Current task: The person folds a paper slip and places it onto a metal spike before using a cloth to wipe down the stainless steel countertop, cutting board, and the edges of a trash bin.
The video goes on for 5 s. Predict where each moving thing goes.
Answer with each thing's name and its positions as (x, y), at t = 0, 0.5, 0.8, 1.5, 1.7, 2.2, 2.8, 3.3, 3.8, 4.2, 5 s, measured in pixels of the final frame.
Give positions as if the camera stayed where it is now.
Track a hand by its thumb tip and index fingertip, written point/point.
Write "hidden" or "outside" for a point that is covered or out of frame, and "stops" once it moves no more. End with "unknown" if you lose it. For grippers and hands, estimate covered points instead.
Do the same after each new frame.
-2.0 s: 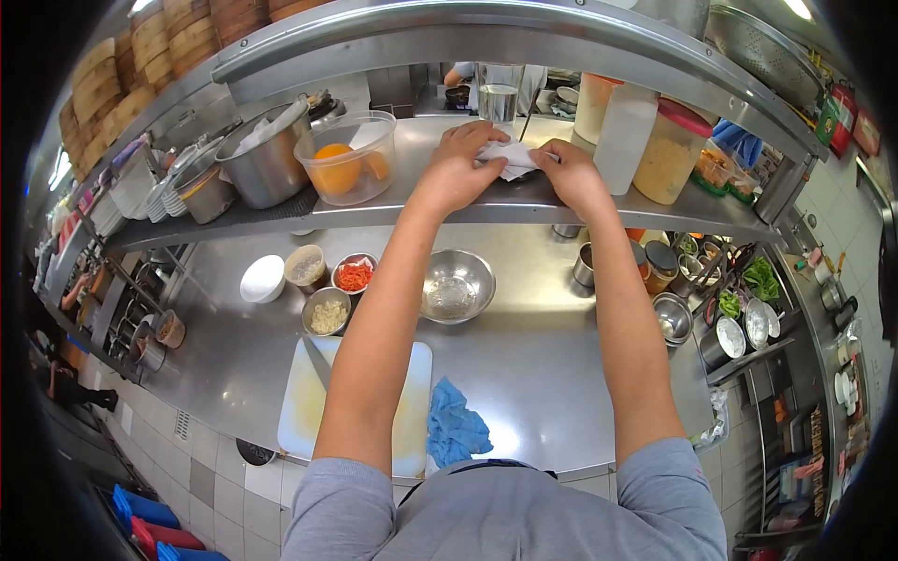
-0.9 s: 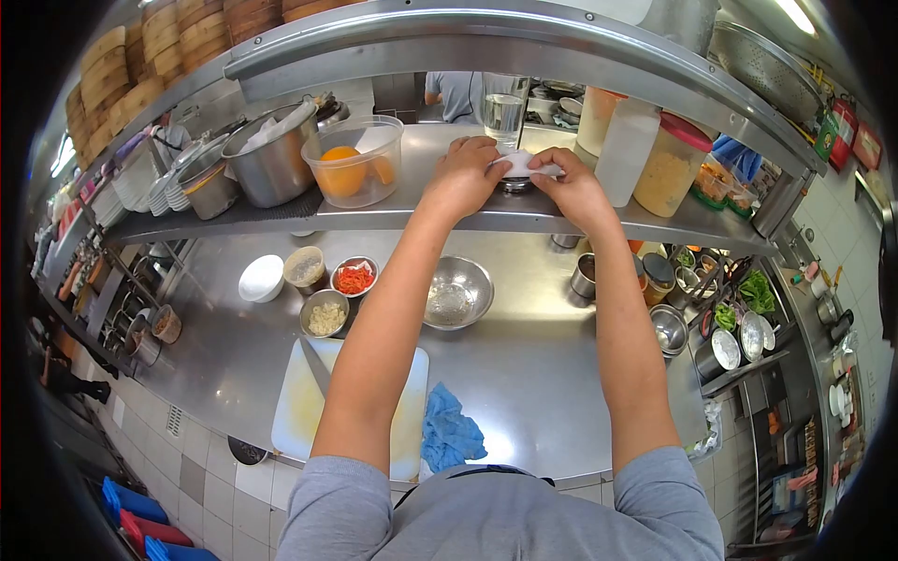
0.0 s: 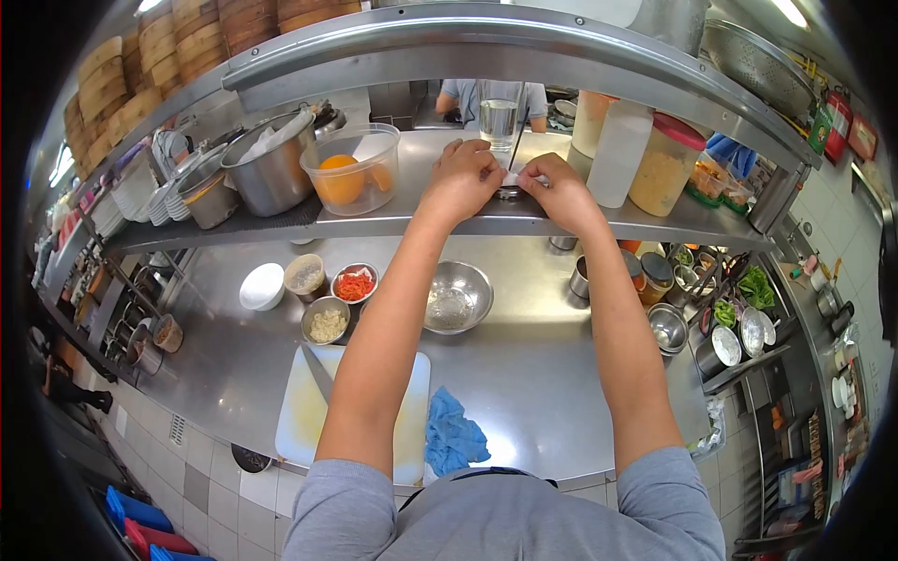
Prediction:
white paper slips: (512, 178) (508, 179) (513, 175) (509, 177) (506, 170) (511, 174) (510, 173) (510, 169) (514, 160) (518, 172) (515, 174)
left hand: (501, 174)/(491, 173) (499, 169)/(487, 170) (509, 177)/(498, 173) (504, 169)/(495, 170) (503, 176)/(495, 167) (501, 171)/(492, 167) (501, 168)/(488, 168) (505, 172)/(489, 157) (508, 171)/(489, 148) (505, 168)/(490, 165) (503, 172)/(490, 147)
right hand: (521, 182)/(527, 175) (521, 184)/(519, 173) (523, 177)/(524, 172) (520, 181)/(525, 173) (521, 179)/(526, 174) (524, 175)/(531, 174) (517, 159)/(520, 164) (517, 165)/(523, 157) (523, 163)/(521, 149) (525, 160)/(518, 156) (523, 166)/(517, 155)

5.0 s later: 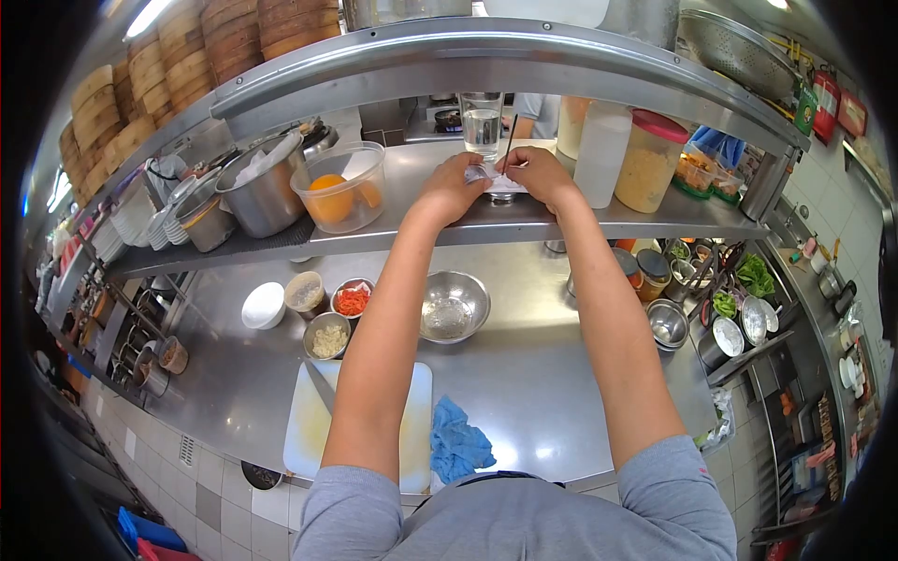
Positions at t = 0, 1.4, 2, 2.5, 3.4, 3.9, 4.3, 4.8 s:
left hand: (487, 181)/(474, 157) (491, 187)/(485, 167) (490, 189)/(487, 180) (500, 190)/(488, 186) (500, 180)/(492, 176) (496, 176)/(488, 174) (500, 177)/(495, 176) (500, 180)/(495, 180)
right hand: (507, 174)/(501, 163) (505, 175)/(506, 173) (508, 188)/(511, 175) (510, 182)/(517, 182) stops

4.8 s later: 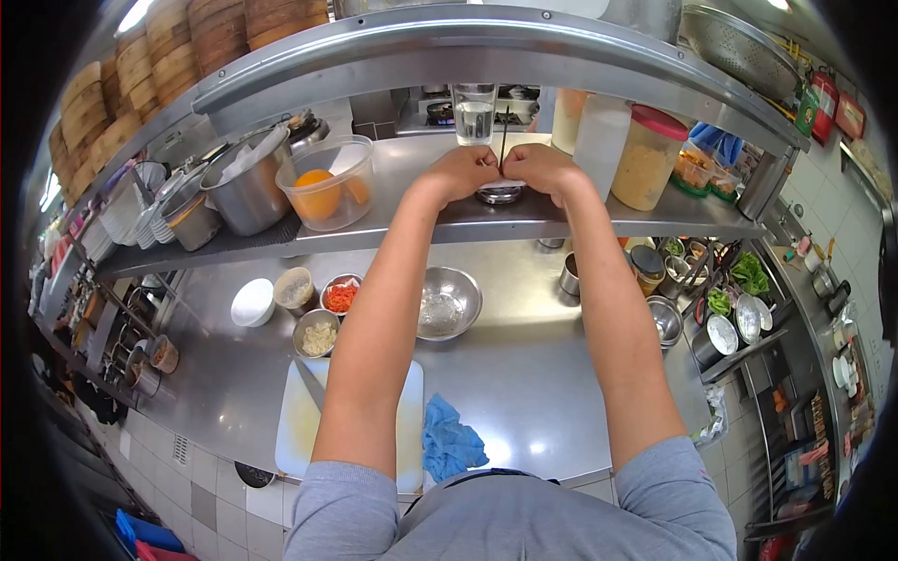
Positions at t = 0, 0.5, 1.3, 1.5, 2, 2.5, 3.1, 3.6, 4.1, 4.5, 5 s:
white paper slips: (501, 184) (503, 185) (506, 187) (506, 182) (505, 176) (515, 173) (513, 172) (513, 172) (513, 172) (513, 172) hidden
left hand: (493, 176)/(488, 175) (497, 178)/(493, 174) (486, 187)/(493, 182) (492, 187)/(495, 172) (474, 169)/(474, 159) (478, 182)/(477, 166) (494, 212)/(480, 178) (573, 470)/(574, 449) (576, 467)/(573, 445) (528, 514)/(534, 505) outside
right hand: (506, 173)/(509, 177) (509, 180)/(511, 177) (537, 197)/(514, 178) (536, 204)/(522, 171) (562, 421)/(578, 395) outside (612, 557)/(615, 552) outside outside outside outside

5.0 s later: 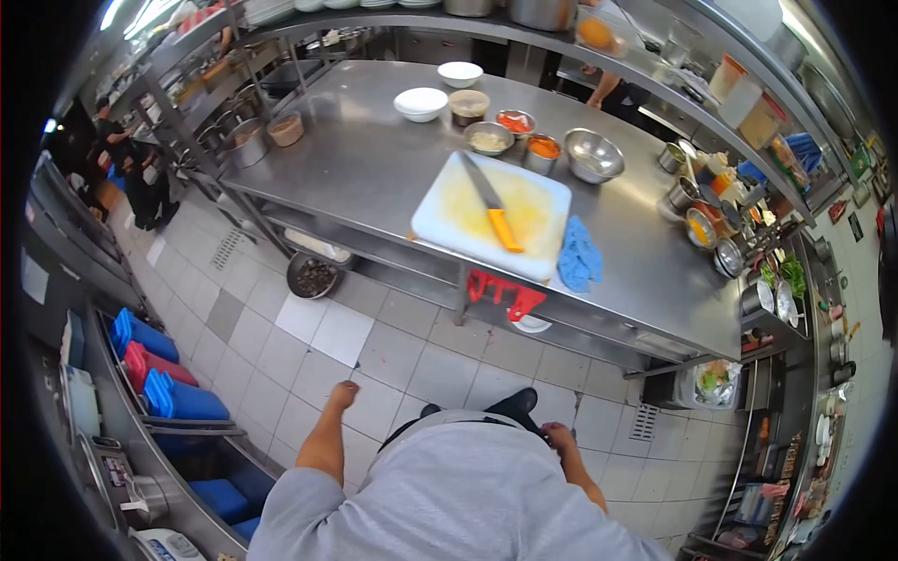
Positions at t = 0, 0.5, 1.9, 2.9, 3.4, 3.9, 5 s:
blue cloth: (578, 255) (578, 255) hidden (499, 161) (351, 175) (226, 233) (415, 163)
left hand: (361, 389)/(359, 389) (368, 455)/(371, 456) (257, 350)/(260, 355) (260, 325)/(263, 330) (236, 357)/(235, 357) (220, 334)/(225, 335) (241, 309)/(244, 312)
right hand: (540, 427)/(540, 425) (463, 361)/(463, 357) unknown

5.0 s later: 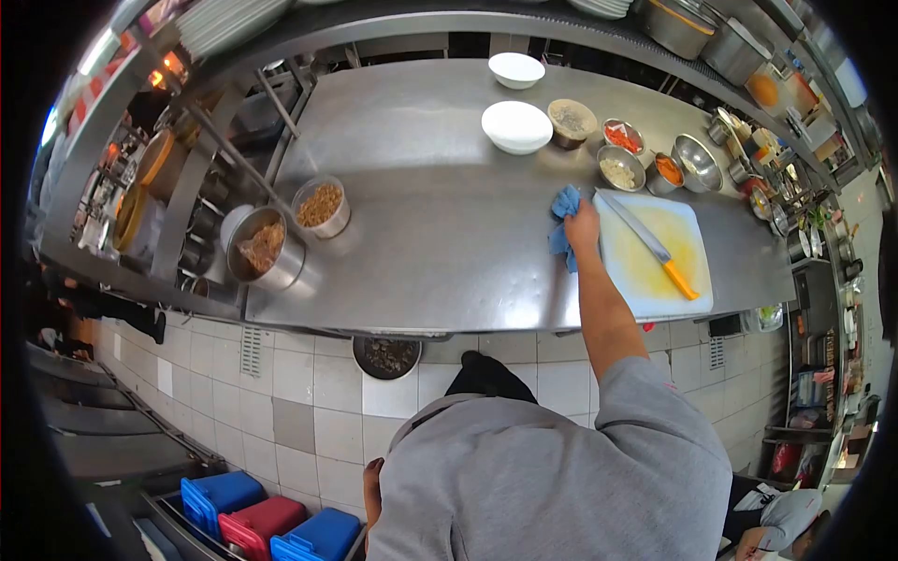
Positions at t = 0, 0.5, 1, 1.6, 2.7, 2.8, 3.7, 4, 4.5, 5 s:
blue cloth: (565, 224) (544, 189) (472, 236) (368, 299) (337, 313) (351, 281) (368, 263) (419, 287) (524, 212) (345, 214)
clear plastic tub of brown bits: (321, 208) (321, 208) (321, 208) (321, 208) (321, 208) (321, 208) (321, 208) (324, 205) (304, 174) (304, 174)
left hand: (381, 459)/(382, 457) (391, 425)/(392, 423) (368, 400)/(368, 397) (405, 466)/(408, 466) (355, 419)/(356, 418) (342, 421)/(343, 418) (289, 352)/(298, 354) (312, 227)/(329, 227) (307, 242)/(297, 232) (273, 278)/(255, 276)
right hand: (568, 219)/(581, 205) (538, 193)/(546, 178) (477, 229)/(486, 213) (378, 311)/(361, 302) (355, 319)/(331, 312) (365, 288)/(344, 277) (381, 282)/(367, 266) (434, 308)/(424, 283) (517, 213)/(532, 200) (347, 231)/(340, 214)

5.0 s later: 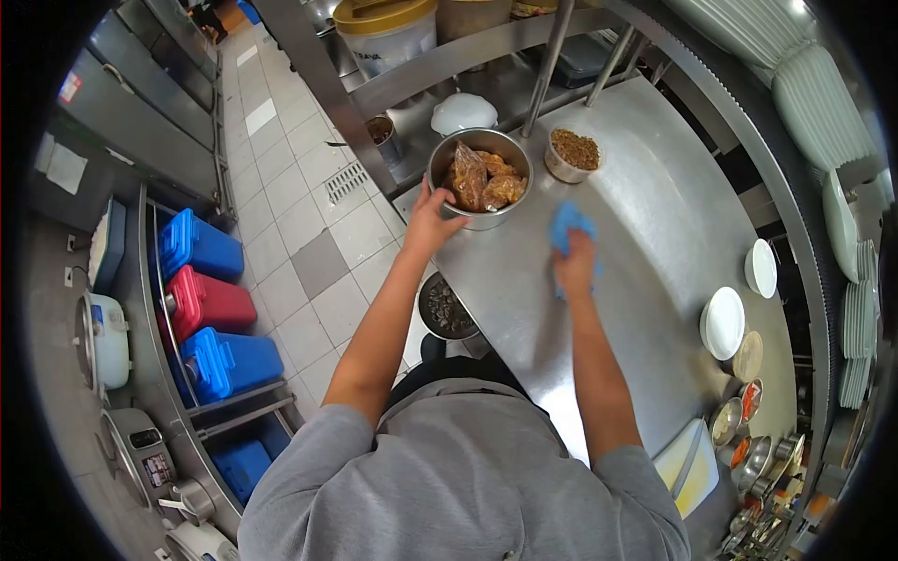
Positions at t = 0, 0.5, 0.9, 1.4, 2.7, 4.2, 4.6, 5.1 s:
blue cloth: (572, 238) (632, 346) (626, 288) (421, 218) (486, 277) (537, 445) (567, 478) (612, 486)
steel pot of bagged food: (480, 178) (416, 233) (322, 277) (303, 294) (481, 193) (524, 311) stops
left hand: (468, 223)/(453, 200) (401, 282)/(384, 273) (321, 330)/(305, 324) (309, 348)/(291, 341) (447, 213)/(436, 198) (489, 443)/(494, 438) (490, 468)/(491, 460) (586, 491)/(615, 484)
right hand: (559, 251)/(569, 232) (626, 357)/(646, 351) (614, 284)/(635, 284) (406, 235)/(402, 214) (468, 288)/(475, 268) (533, 465)/(536, 453) (557, 489)/(572, 480) (596, 499)/(613, 492)

